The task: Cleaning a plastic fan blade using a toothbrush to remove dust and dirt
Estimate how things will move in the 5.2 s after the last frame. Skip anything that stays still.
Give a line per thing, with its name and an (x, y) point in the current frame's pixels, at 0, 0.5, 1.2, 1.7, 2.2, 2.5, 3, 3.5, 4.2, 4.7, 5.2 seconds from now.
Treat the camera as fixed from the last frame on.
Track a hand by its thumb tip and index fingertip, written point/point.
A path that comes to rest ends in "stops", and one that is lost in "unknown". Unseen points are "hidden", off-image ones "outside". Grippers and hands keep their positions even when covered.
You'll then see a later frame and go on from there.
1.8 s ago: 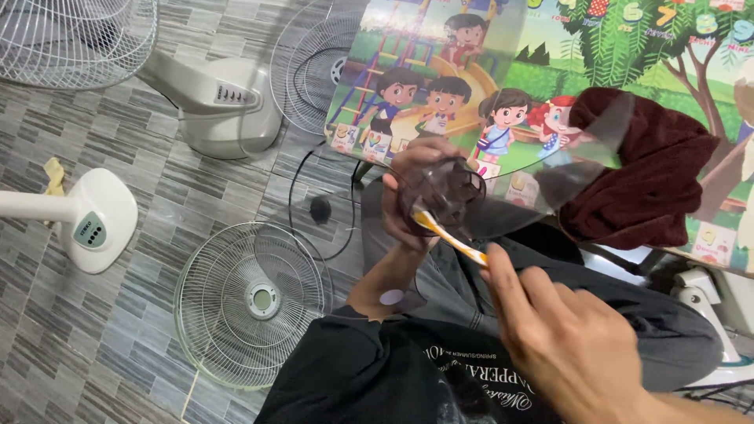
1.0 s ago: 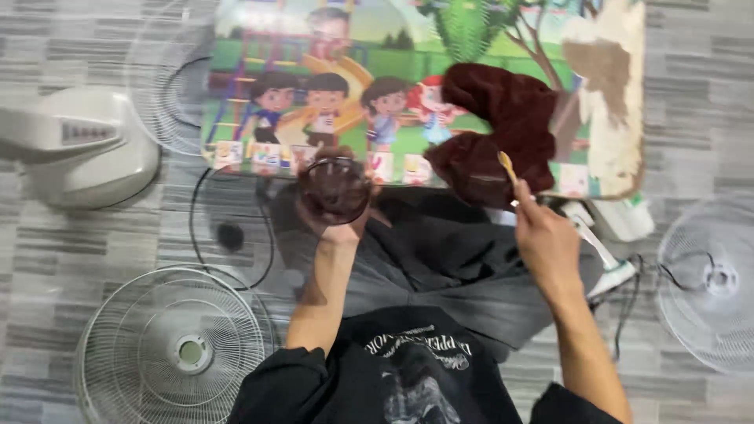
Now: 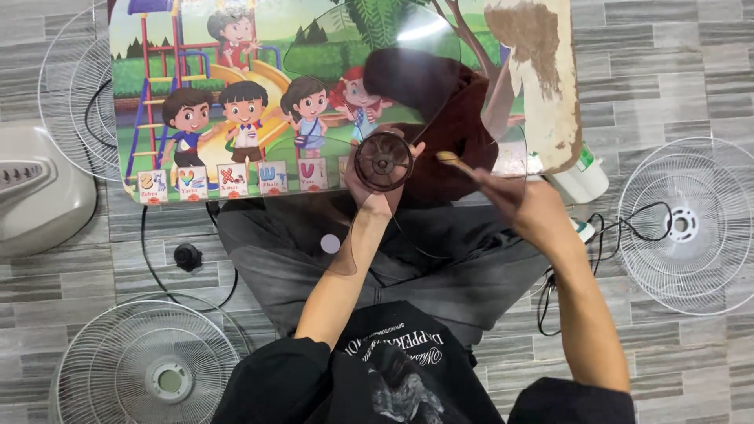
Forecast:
translucent grey fan blade: (384, 161) (385, 165) (344, 193) (322, 196) (308, 186) (329, 201) (332, 193) (328, 200) (314, 194) (270, 200) (227, 171)
orange and white toothbrush: (482, 179) (555, 194) (421, 243) (398, 242) (458, 242) (437, 216) (439, 218) (435, 217) (409, 231) (383, 227) (394, 240)
left hand: (360, 141)/(392, 134) (360, 144)/(396, 141) (291, 180)/(336, 157) (252, 193)/(321, 153) (247, 157)/(303, 148) (278, 153)/(341, 156) (283, 151)/(338, 144) (277, 153)/(337, 155) (263, 157)/(310, 144) (191, 184)/(272, 147) (139, 139)/(201, 108)
right hand: (484, 192)/(475, 177) (570, 208)/(570, 190) (435, 248)/(425, 226) (412, 244)/(391, 265) (485, 244)/(454, 217) (477, 191)/(412, 175) (486, 225)/(436, 182) (475, 222)/(427, 181) (430, 247)/(429, 234) (396, 246)/(387, 230) (414, 246)/(396, 220)

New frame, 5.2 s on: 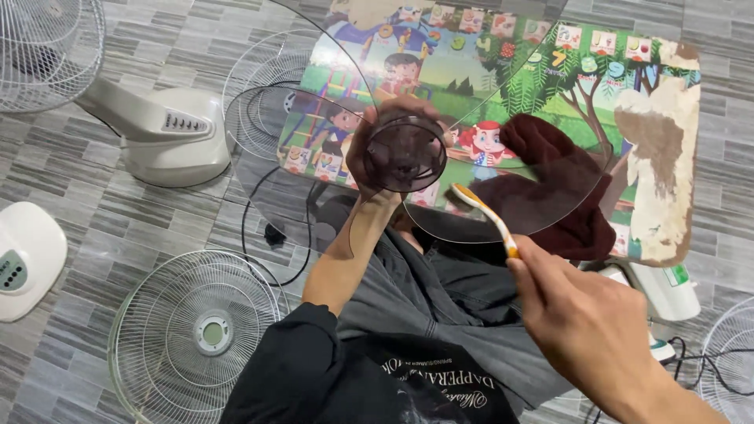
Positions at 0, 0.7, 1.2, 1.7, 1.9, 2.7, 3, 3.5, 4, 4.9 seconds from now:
translucent grey fan blade: (405, 153) (421, 145) (433, 153) (396, 134) (418, 159) (435, 163) (439, 165) (396, 166) (400, 168) (417, 180)
orange and white toothbrush: (511, 247) (492, 207) (483, 211) (590, 221) (583, 223) (521, 238) (495, 224) (469, 243) (559, 235) (494, 222)
left hand: (366, 111)/(416, 106) (364, 130)/(409, 99) (388, 140)/(431, 111) (355, 101)/(389, 92) (397, 111)/(444, 119) (409, 112)/(459, 124) (394, 132)/(445, 119) (340, 170)/(384, 131) (369, 124)/(417, 127) (368, 164)/(414, 143)
right hand: (527, 257)/(521, 231) (499, 210)/(523, 238) (492, 223)/(503, 247) (596, 236)/(582, 225) (607, 231)/(595, 204) (556, 241)/(528, 211) (546, 231)/(506, 191) (489, 248)/(465, 276) (575, 247)/(571, 224) (506, 233)/(486, 252)

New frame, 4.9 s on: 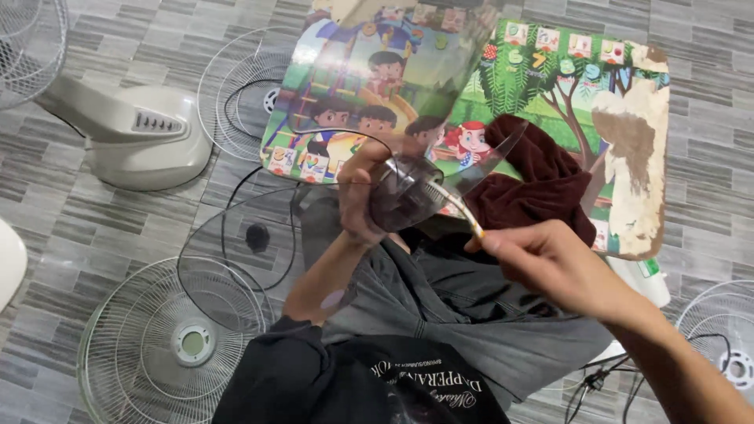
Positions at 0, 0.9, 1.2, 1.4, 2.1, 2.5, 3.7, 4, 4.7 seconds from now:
translucent grey fan blade: (406, 193) (389, 217) (369, 218) (375, 218) (394, 178) (394, 182) (462, 206) (473, 208) (467, 205)
orange and white toothbrush: (479, 234) (470, 245) (480, 262) (460, 238) (474, 223) (486, 215) (533, 256) (560, 272) (577, 269)
left hand: (358, 177)/(403, 156) (349, 212)/(389, 190) (321, 221)/(365, 185) (329, 223)/(380, 193) (364, 149)/(404, 138) (361, 148)/(403, 138) (442, 177)/(461, 177) (457, 181)/(476, 183) (454, 176)/(470, 182)
right hand: (492, 245)/(471, 264) (477, 263)/(479, 231) (492, 270)/(493, 239) (470, 244)/(470, 208) (488, 233)/(484, 204) (503, 228)/(501, 193) (533, 272)/(530, 259) (557, 284)/(556, 271) (578, 278)/(579, 268)

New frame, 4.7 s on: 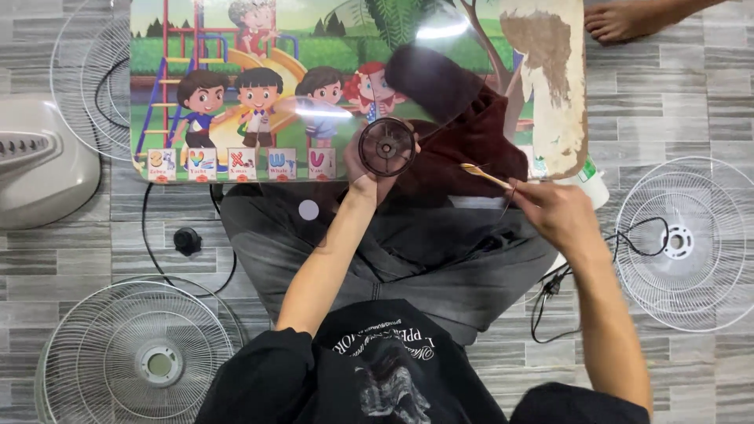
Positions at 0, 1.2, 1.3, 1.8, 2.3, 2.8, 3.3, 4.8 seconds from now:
translucent grey fan blade: (386, 147) (401, 183) (400, 186) (371, 196) (363, 199) (337, 161) (356, 177) (320, 185)
orange and white toothbrush: (509, 186) (467, 191) (464, 188) (510, 198) (460, 195) (487, 195) (434, 190) (386, 226)
left hand: (363, 118)/(381, 121) (378, 143)/(411, 154) (383, 151)/(414, 159) (335, 182)/(370, 156) (322, 192)/(356, 151) (290, 137)/(318, 127) (318, 139)/(356, 136) (256, 163)/(317, 134)
right hand: (512, 195)/(512, 184) (504, 191)/(468, 165) (495, 182)/(471, 160) (532, 197)/(521, 178) (487, 202)/(468, 172) (507, 187)/(497, 173) (477, 167)/(446, 153) (394, 228)/(380, 208)

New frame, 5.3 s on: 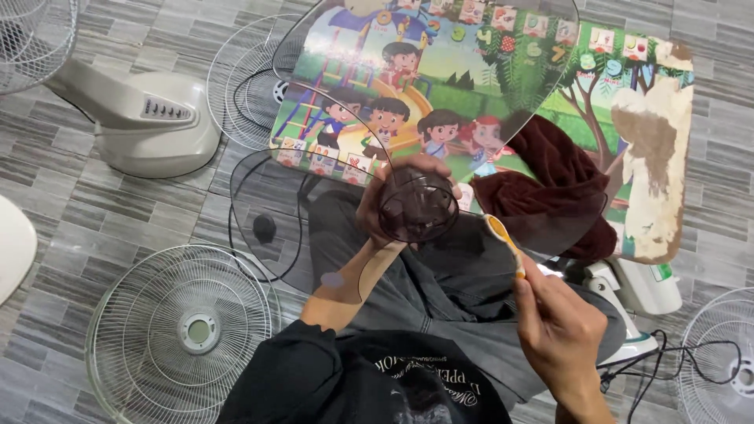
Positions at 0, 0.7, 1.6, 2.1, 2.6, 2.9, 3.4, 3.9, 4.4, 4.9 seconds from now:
translucent grey fan blade: (418, 205) (424, 200) (426, 207) (408, 196) (411, 206) (396, 207) (440, 212) (388, 195) (444, 181) (497, 195)
orange and white toothbrush: (520, 271) (545, 252) (490, 246) (534, 258) (471, 242) (480, 241) (512, 237) (564, 224) (587, 240) (576, 278)
left hand: (382, 168)/(428, 165) (395, 158)/(450, 170) (376, 203)/(417, 173) (360, 161)/(416, 151) (365, 219)/(407, 176) (356, 200)/(368, 178) (406, 234)/(434, 184) (334, 188)/(388, 159) (406, 151)/(451, 143) (486, 166)/(523, 174)
right hand: (523, 279)/(522, 253) (545, 259)/(551, 233) (510, 244)/(493, 292) (550, 286)/(537, 268) (479, 271)/(508, 281) (509, 257)/(508, 290) (536, 253)/(556, 286) (587, 226)/(550, 255) (580, 245)/(587, 238) (581, 289)/(583, 280)

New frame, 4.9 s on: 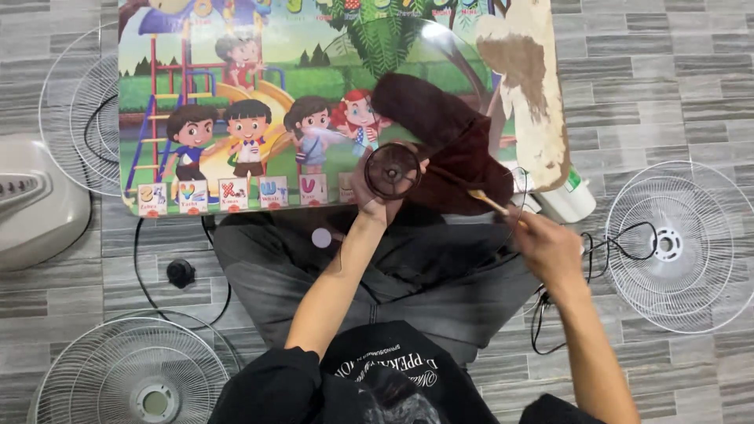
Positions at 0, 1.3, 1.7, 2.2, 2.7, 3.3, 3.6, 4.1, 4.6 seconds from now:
translucent grey fan blade: (392, 171) (405, 197) (355, 200) (342, 216) (273, 232) (291, 236) (295, 234) (265, 244) (278, 239)
orange and white toothbrush: (508, 213) (445, 212) (403, 246) (405, 270) (540, 246) (481, 271) (395, 299) (509, 265) (475, 276)
left hand: (369, 146)/(409, 140) (374, 177)/(404, 161) (306, 199)/(349, 161) (298, 233)/(324, 191) (213, 217)/(254, 186) (223, 220)/(272, 182) (224, 234)/(268, 188) (203, 231)/(238, 195) (221, 236)/(248, 195)
right hand: (515, 222)/(514, 214) (462, 226)/(456, 198) (422, 246)/(401, 281) (423, 295)/(433, 292) (563, 253)/(520, 256) (495, 278)/(478, 265) (412, 303)/(394, 281) (511, 272)/(505, 254) (486, 279)/(477, 264)

